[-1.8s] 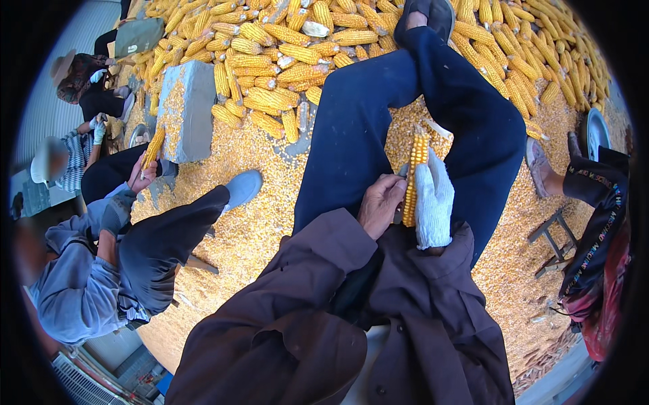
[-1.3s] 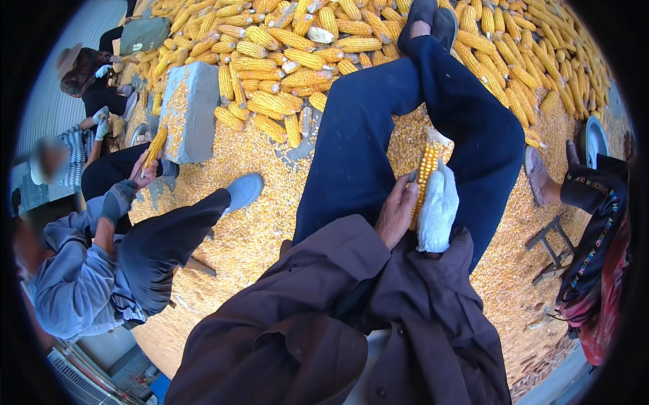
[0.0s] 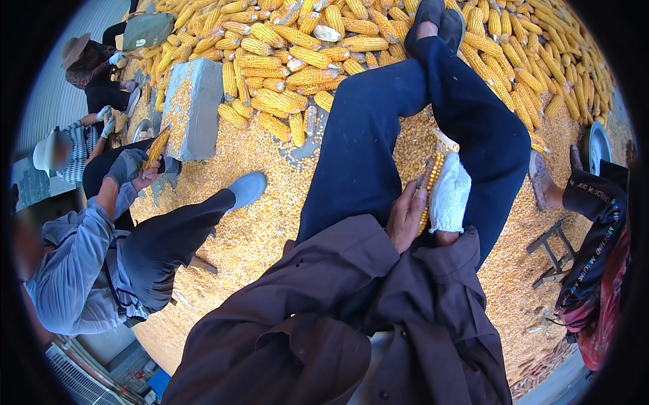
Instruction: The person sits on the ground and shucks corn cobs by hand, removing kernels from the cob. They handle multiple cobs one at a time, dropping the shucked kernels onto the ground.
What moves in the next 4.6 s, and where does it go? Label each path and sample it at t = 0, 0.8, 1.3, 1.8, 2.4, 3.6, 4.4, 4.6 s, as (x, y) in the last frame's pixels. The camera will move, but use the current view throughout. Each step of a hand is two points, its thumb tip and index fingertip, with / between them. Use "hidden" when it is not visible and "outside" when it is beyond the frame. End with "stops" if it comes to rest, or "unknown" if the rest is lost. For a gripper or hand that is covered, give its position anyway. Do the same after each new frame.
partly shelled corn cob: (430, 187) (427, 196) (423, 189) (421, 189) (418, 190) (418, 177) stops
left hand: (421, 190)/(427, 180) (414, 183)/(429, 179) (404, 175)/(429, 186) stops
right hand: (446, 162)/(443, 164) (449, 155)/(441, 155) (451, 152)/(439, 145) (456, 150)/(436, 140) (447, 153)/(433, 140) (424, 165)/(431, 151) (428, 172)/(435, 155) (420, 181)/(435, 161)

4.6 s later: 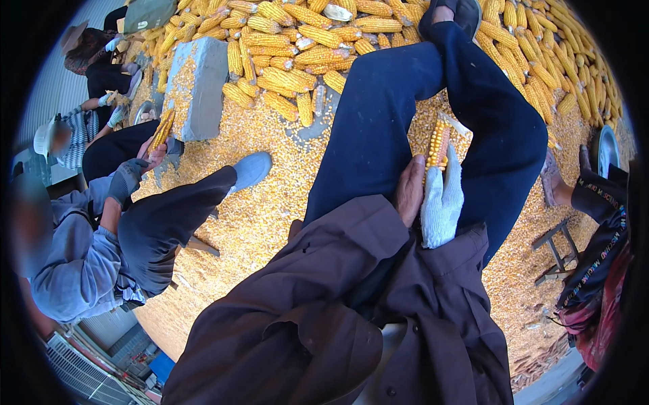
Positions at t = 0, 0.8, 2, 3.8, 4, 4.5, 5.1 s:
left hand: (418, 155)/(435, 154) (414, 150)/(433, 152) (420, 135)/(428, 145) (415, 111)/(437, 133) (421, 117)/(438, 132) (427, 125)/(427, 125) (417, 117)/(433, 130)
right hand: (436, 165)/(453, 146) (442, 172)/(443, 157) (437, 165)/(432, 169) (444, 171)/(434, 159) stops

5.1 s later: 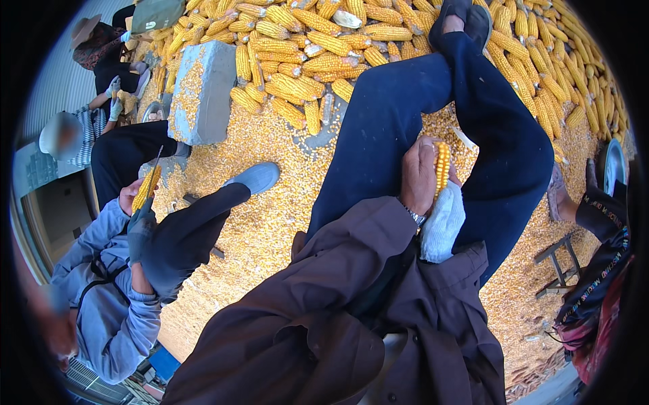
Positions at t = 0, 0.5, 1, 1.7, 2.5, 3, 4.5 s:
partly shelled corn cob: (440, 179) (437, 183) (440, 184) (431, 189) (443, 210) (444, 211) (432, 204)
left hand: (425, 138)/(440, 150) (425, 130)/(442, 147) (433, 152)/(439, 149) (422, 153)/(442, 155) (453, 186)/(460, 187) (451, 187)/(455, 199) (430, 171)/(442, 183)
right hand: (445, 190)/(440, 178) (446, 190)/(438, 178) (448, 188)/(440, 176) (440, 187)/(441, 182) (471, 172)/(451, 166) (472, 172)/(446, 172) (445, 180)/(451, 164)

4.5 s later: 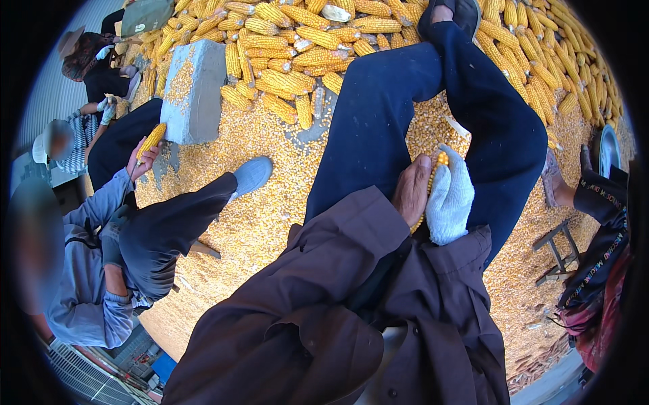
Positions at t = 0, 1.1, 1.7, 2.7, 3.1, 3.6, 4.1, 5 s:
partly shelled corn cob: (429, 189) (434, 215) (432, 208) (435, 197) (427, 197) (415, 204) (401, 190) (399, 201)
left hand: (425, 155)/(437, 168) (438, 185)/(446, 204) (431, 172)/(447, 208) (430, 221)/(426, 188) (418, 215)/(416, 189) (397, 207)/(401, 190) (376, 159)/(393, 167) (372, 161)/(411, 190)
right hand: (441, 164)/(446, 148) (458, 173)/(449, 175) (463, 164)/(452, 159) (479, 154)/(461, 172) (468, 171)/(458, 175) (429, 222)/(435, 206) (412, 217)/(415, 203) (431, 191)/(440, 169)

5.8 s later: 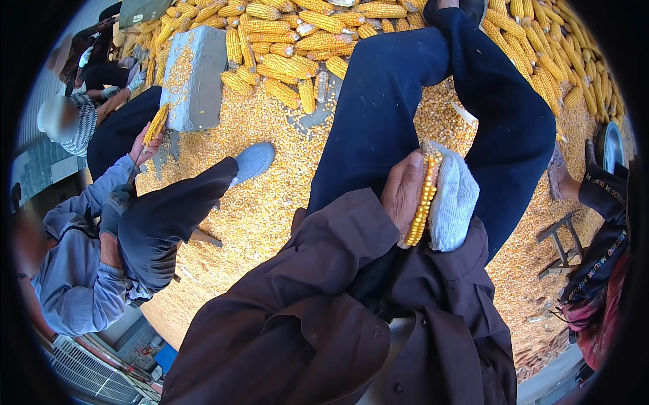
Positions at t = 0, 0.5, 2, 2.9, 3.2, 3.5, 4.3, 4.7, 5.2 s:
partly shelled corn cob: (423, 196) (422, 197) (422, 202) (428, 202) (438, 189) (430, 199) (425, 172) (427, 151) (435, 142)
left hand: (413, 149)/(447, 157) (411, 148)/(442, 175) (431, 167)/(444, 186) (427, 174)/(439, 192) (430, 183)/(437, 201) (424, 172)/(438, 195) (409, 151)/(434, 174) (409, 146)/(429, 154) (433, 135)/(437, 129)
right hand: (445, 160)/(432, 146) (447, 157)/(435, 144) (449, 145)/(434, 151) (470, 145)/(448, 157) (475, 143)/(453, 156) (477, 141)/(455, 156) (441, 153)/(444, 143) (438, 161)/(438, 146) (446, 155)/(441, 142)

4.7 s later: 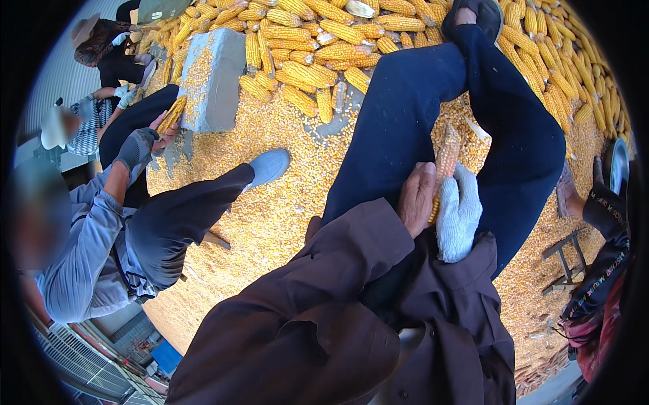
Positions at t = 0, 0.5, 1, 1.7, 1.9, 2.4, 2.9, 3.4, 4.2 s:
partly shelled corn cob: (444, 170) (453, 162) (457, 172) (466, 183) (462, 176) (464, 185) (455, 179) stops
left hand: (428, 164)/(445, 173) (452, 155)/(455, 149) (473, 141)/(470, 159) (476, 134)/(471, 144) (481, 135)/(476, 144) (484, 141)/(477, 151) (469, 127)/(469, 156) (465, 126)/(464, 160) (469, 135)/(467, 158)
right hand: (455, 181)/(455, 166) (462, 175)/(458, 161) (470, 172)/(460, 168) unknown

